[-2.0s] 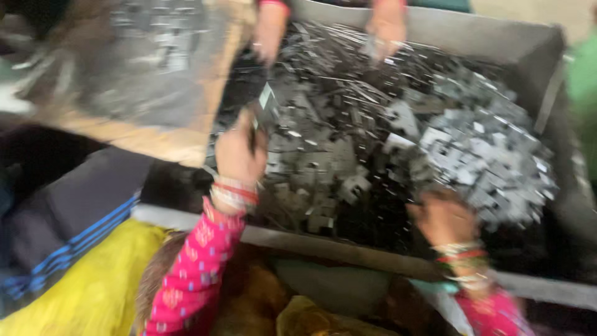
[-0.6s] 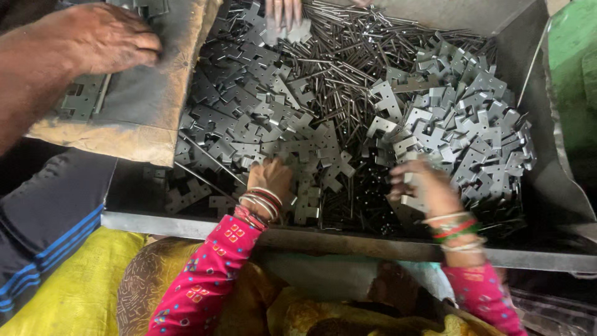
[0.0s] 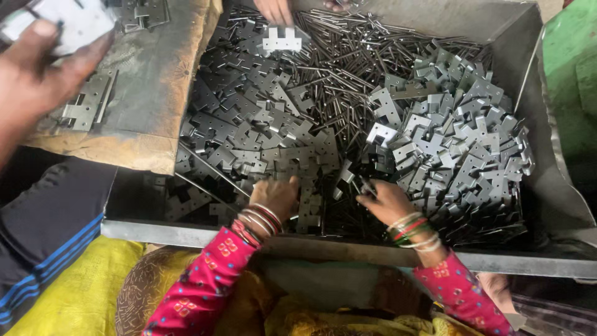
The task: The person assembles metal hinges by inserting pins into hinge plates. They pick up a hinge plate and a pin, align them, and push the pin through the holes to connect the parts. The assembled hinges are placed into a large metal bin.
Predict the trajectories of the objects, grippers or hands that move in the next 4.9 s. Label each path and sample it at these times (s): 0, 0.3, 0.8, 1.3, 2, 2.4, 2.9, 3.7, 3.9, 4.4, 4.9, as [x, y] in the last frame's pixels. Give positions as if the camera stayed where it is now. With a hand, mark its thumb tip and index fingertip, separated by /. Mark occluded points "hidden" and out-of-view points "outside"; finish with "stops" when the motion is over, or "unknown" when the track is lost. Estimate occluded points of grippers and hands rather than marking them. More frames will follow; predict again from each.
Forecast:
notched steel hinge plate: [353, 179] [401, 195] [339, 191] [320, 171] [201, 128] [113, 96] [113, 96] [113, 96] [113, 96] [113, 96] hidden
notched steel hinge plate: [278, 173] [287, 172] [330, 189] [313, 174] [188, 128] [94, 94] [94, 94] [94, 94] [94, 94] [94, 94] hidden
notched steel hinge plate: hidden hidden hidden hidden [414, 185] [468, 157] [360, 190] [384, 194] [342, 188] [274, 103] [119, 88]
notched steel hinge plate: hidden hidden hidden hidden hidden hidden [254, 142] [339, 182] [333, 185] [268, 107] [100, 83]
notched steel hinge plate: hidden hidden hidden hidden hidden hidden hidden hidden hidden [388, 196] [410, 193]
steel hinge pin: [368, 187] [394, 178] hidden hidden hidden hidden hidden hidden hidden hidden hidden
left hand: [289, 195]/[287, 183] [278, 157]/[281, 152] [332, 205]/[325, 182] [313, 185]/[311, 163] [116, 86]/[104, 57] [285, 179]/[284, 178] [276, 153]/[269, 143] [346, 194]/[338, 172] [330, 197]/[332, 181] [252, 142]/[258, 123] [69, 72]/[47, 52]
right hand: [361, 197]/[368, 192] [400, 179]/[386, 177] [343, 196]/[343, 185] [415, 183]/[423, 168] [436, 179]/[439, 162] [467, 179]/[461, 164] [354, 200]/[363, 193] [381, 188]/[370, 185] [346, 201]/[349, 185] [395, 184]/[403, 179] [441, 184]/[437, 164]

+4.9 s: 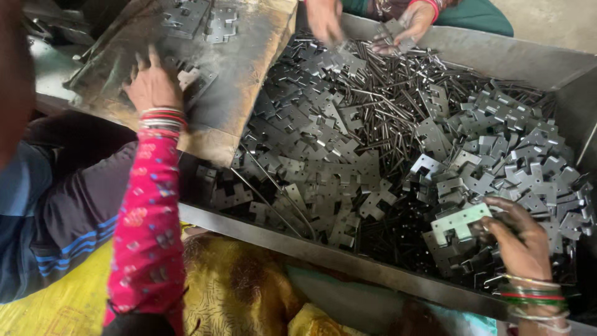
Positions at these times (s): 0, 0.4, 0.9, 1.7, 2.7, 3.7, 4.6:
notched steel hinge plate: [461, 223] [530, 190] [371, 234] [389, 206] [202, 93] hidden hidden
notched steel hinge plate: hidden hidden [348, 180] [381, 201] [189, 90] hidden hidden
notched steel hinge plate: hidden hidden hidden hidden [447, 214] [393, 219] [391, 208]
notched steel hinge plate: hidden hidden hidden hidden hidden [327, 192] [383, 203]
left hand: [166, 67]/[155, 49] [330, 197]/[329, 193] [347, 171]/[346, 170] [378, 215]/[380, 195] [326, 165]/[323, 152] [332, 217]/[330, 211] [372, 222]/[374, 198]
right hand: [490, 222]/[488, 201] [523, 223]/[521, 203] [375, 241]/[367, 231] [384, 211]/[379, 200] [464, 217]/[471, 210] [399, 238]/[398, 221] [387, 219]/[385, 205]

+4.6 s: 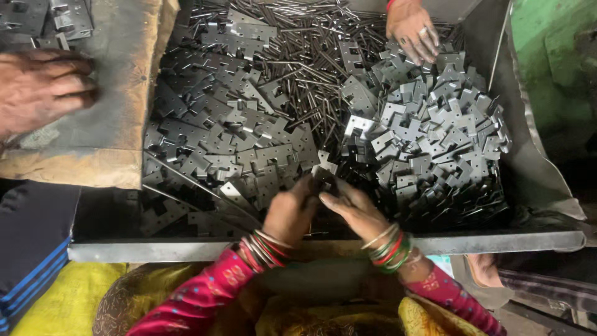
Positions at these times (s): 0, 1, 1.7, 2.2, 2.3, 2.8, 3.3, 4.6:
notched steel hinge plate: [327, 184] [71, 115] hidden hidden hidden hidden hidden hidden
notched steel hinge plate: [318, 181] [49, 115] hidden hidden hidden hidden hidden hidden
notched steel hinge plate: hidden hidden hidden [388, 169] [389, 175] [437, 163] [339, 173] [136, 61]
notched steel hinge plate: hidden hidden hidden [273, 159] [276, 158] [275, 150] [281, 155] [136, 67]
left hand: [315, 201]/[311, 176] [172, 122]/[159, 104] [270, 177]/[272, 170] [270, 165]/[260, 151] [274, 164]/[264, 153] [272, 155]/[266, 146] [274, 158]/[277, 153] [137, 117]/[115, 83]
right hand: [327, 195]/[324, 180] [372, 183]/[394, 161] [385, 173]/[394, 154] [370, 196]/[381, 169] [375, 195]/[388, 167] [455, 162]/[442, 145] [343, 183]/[345, 174] [361, 208]/[360, 191]

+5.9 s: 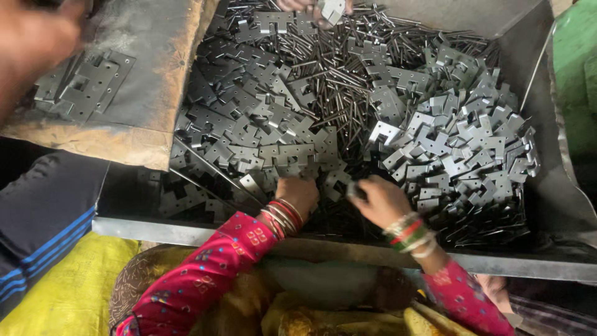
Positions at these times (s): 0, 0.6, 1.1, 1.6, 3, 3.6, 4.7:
notched steel hinge plate: [357, 190] [399, 184] [391, 188] [329, 165] hidden [109, 88] [109, 88]
notched steel hinge plate: hidden [283, 123] [335, 154] [321, 169] hidden [90, 86] [90, 86]
notched steel hinge plate: hidden hidden hidden hidden [394, 184] [396, 176] [368, 194]
notched steel hinge plate: hidden hidden hidden hidden hidden [300, 172] [331, 177]
left hand: [307, 198]/[306, 193] [288, 154]/[293, 142] [331, 164]/[332, 146] [316, 176]/[317, 162] [185, 105]/[178, 84] [302, 208]/[302, 204] [337, 186]/[336, 166]
right hand: [355, 197]/[362, 192] [393, 179]/[384, 173] [383, 175]/[370, 166] [409, 168]/[408, 156] [422, 178]/[423, 164] [385, 183]/[382, 173] [374, 174]/[360, 173]

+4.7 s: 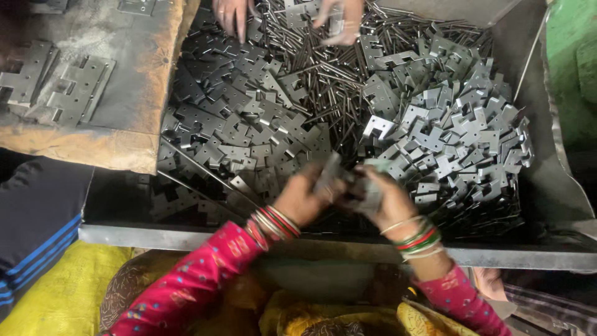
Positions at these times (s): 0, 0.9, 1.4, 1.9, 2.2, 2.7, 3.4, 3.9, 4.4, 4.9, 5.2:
notched steel hinge plate: [366, 191] [99, 70] [91, 89] [91, 89] [91, 89] [91, 89] hidden hidden hidden hidden hidden
notched steel hinge plate: [328, 175] [87, 74] [70, 91] [70, 91] [70, 91] [70, 91] hidden hidden hidden hidden hidden
notched steel hinge plate: hidden hidden [465, 157] [368, 191] [386, 185] [385, 192] [129, 43] [93, 93] stops
notched steel hinge plate: hidden hidden [325, 171] [334, 168] [316, 156] [319, 158] [124, 51] [79, 92] stops
notched steel hinge plate: hidden hidden hidden hidden hidden hidden hidden [377, 184] [389, 165] [342, 176] [370, 164]
notched steel hinge plate: hidden hidden hidden hidden hidden hidden hidden hidden hidden [308, 145] [272, 136]
left hand: [335, 184]/[332, 164] [99, 91]/[75, 54] [326, 177]/[330, 169] [339, 175]/[340, 164] [297, 141]/[307, 146] [313, 172]/[315, 157] [132, 90]/[114, 54] [254, 151]/[253, 133] [286, 171]/[291, 155] [301, 166]/[307, 153] [286, 148]/[292, 134]
right hand: [371, 171]/[357, 170] [371, 193]/[369, 184] [496, 153]/[475, 146] [376, 205]/[372, 193] [378, 199]/[379, 192] [380, 178]/[365, 175] [375, 199]/[376, 183] [393, 182]/[391, 174] [387, 164]/[378, 169] [353, 189]/[346, 174] [362, 176]/[367, 170]

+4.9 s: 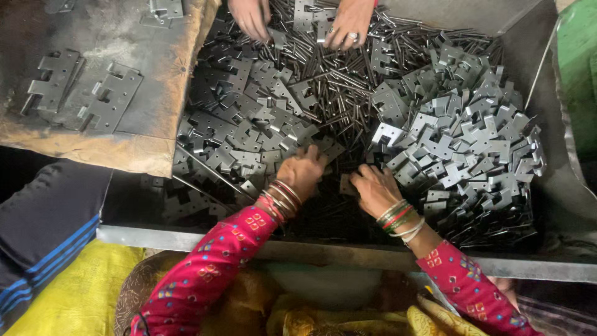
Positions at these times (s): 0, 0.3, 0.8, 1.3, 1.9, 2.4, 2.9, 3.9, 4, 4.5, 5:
notched steel hinge plate: [351, 183] [379, 172] [389, 191] [354, 186] [339, 169] [200, 65] [199, 77] [121, 99] stops
notched steel hinge plate: [317, 151] [282, 142] [327, 158] [346, 187] [331, 173] [192, 69] [191, 82] [96, 95] stops
notched steel hinge plate: hidden hidden hidden hidden hidden [423, 173] [444, 189] [370, 220] [370, 217] [369, 215] [440, 191]
notched steel hinge plate: hidden hidden hidden hidden hidden hidden hidden [282, 147] [287, 147] [313, 158] [304, 146]
steel hinge pin: hidden [359, 181] [385, 183] hidden hidden hidden hidden hidden hidden hidden hidden
left hand: [311, 171]/[317, 159] [297, 153]/[302, 141] [317, 157]/[318, 155] [345, 199]/[343, 171] [326, 175]/[331, 159] [191, 93]/[187, 61] [185, 98]/[182, 69] [291, 172]/[294, 164] [293, 175]/[297, 162] [310, 171]/[306, 159] [306, 142]/[311, 135]
right hand: [361, 195]/[355, 181] [371, 183]/[376, 177] [380, 189]/[373, 185] [363, 185]/[357, 173] [427, 202]/[428, 192] [446, 181]/[455, 176] [461, 166]/[430, 160] [384, 232]/[374, 209] [383, 230]/[375, 211] [388, 228]/[386, 220] [446, 177]/[438, 169]

